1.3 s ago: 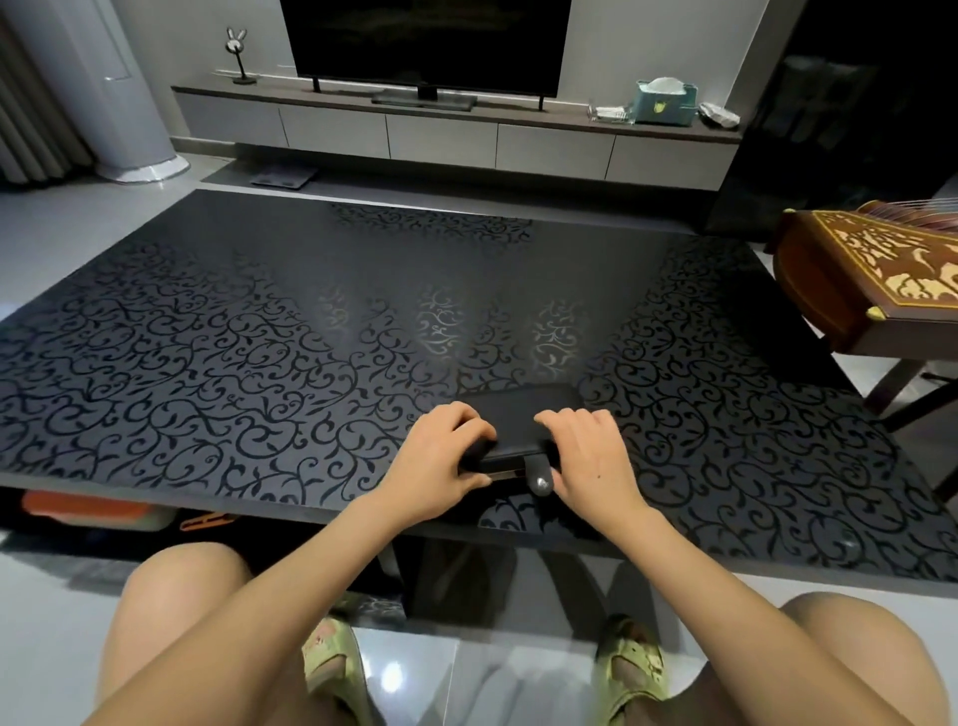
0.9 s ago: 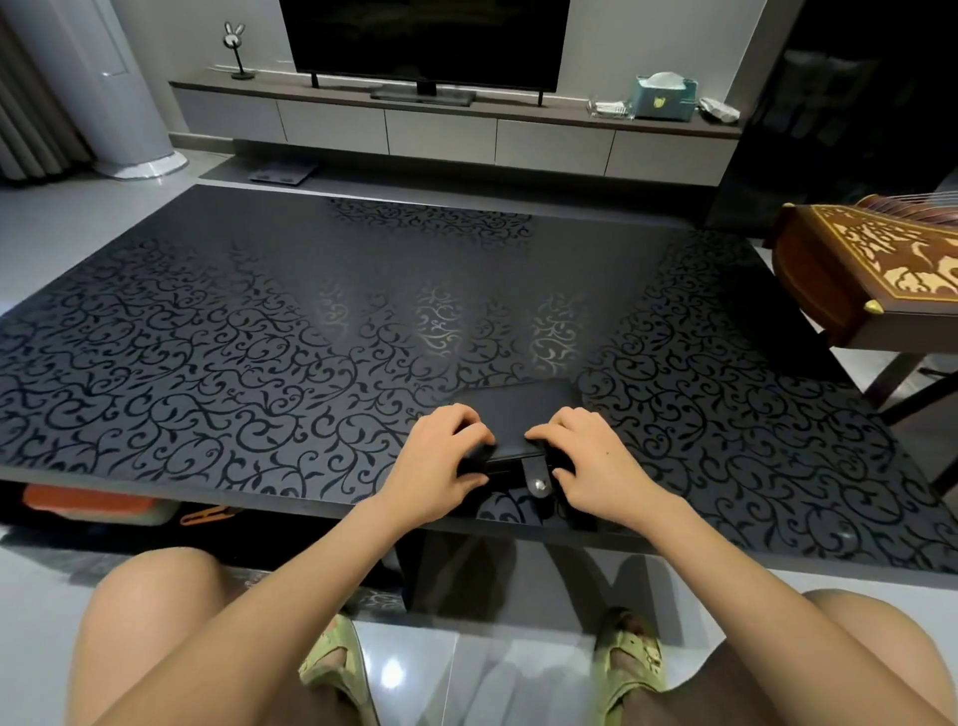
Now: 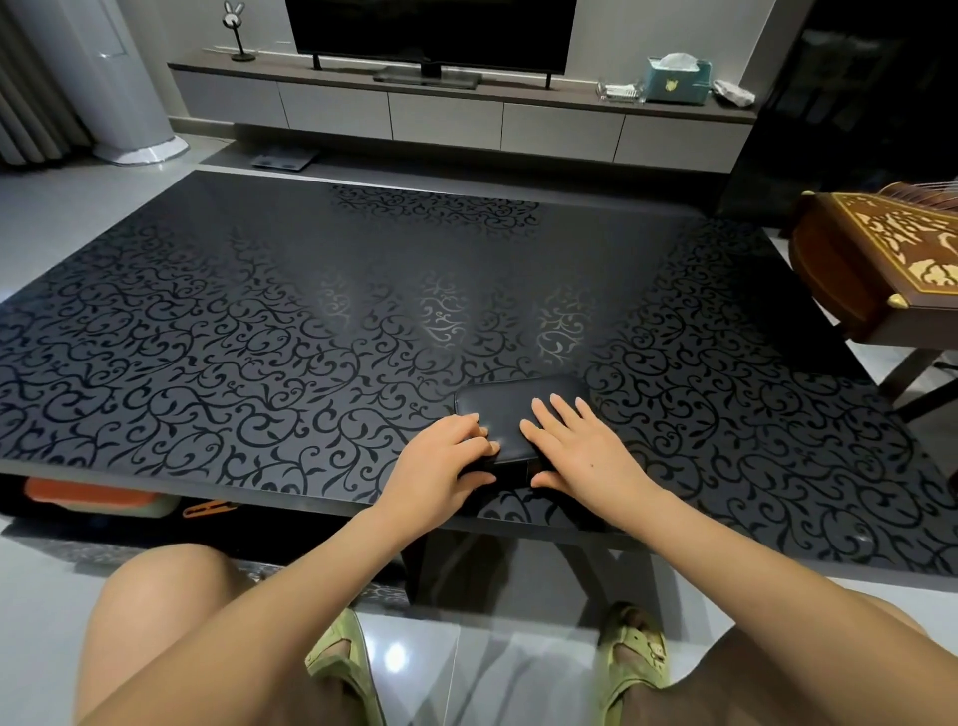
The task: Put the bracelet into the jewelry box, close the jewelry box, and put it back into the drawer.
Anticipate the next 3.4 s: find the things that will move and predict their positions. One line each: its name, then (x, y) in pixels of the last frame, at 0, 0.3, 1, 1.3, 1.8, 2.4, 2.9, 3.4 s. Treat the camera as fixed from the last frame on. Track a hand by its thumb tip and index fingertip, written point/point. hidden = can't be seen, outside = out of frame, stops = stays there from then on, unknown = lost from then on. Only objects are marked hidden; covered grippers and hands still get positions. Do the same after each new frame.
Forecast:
black leather jewelry box: (513, 421) (513, 422) (438, 400) (207, 478) (218, 604) (309, 537) (304, 538) (306, 530)
left hand: (489, 483)/(491, 452) (495, 474)/(492, 445) (378, 411)/(351, 380) (103, 511)/(104, 483) (141, 633)/(145, 608) (259, 537)/(264, 517) (256, 580)/(259, 538) (254, 557)/(258, 526)
right hand: (546, 499)/(537, 433) (529, 481)/(526, 415) (507, 404)/(532, 451) (293, 440)/(339, 485) (276, 599)/(283, 613) (344, 545)/(370, 533) (333, 551)/(315, 558) (323, 559)/(328, 544)

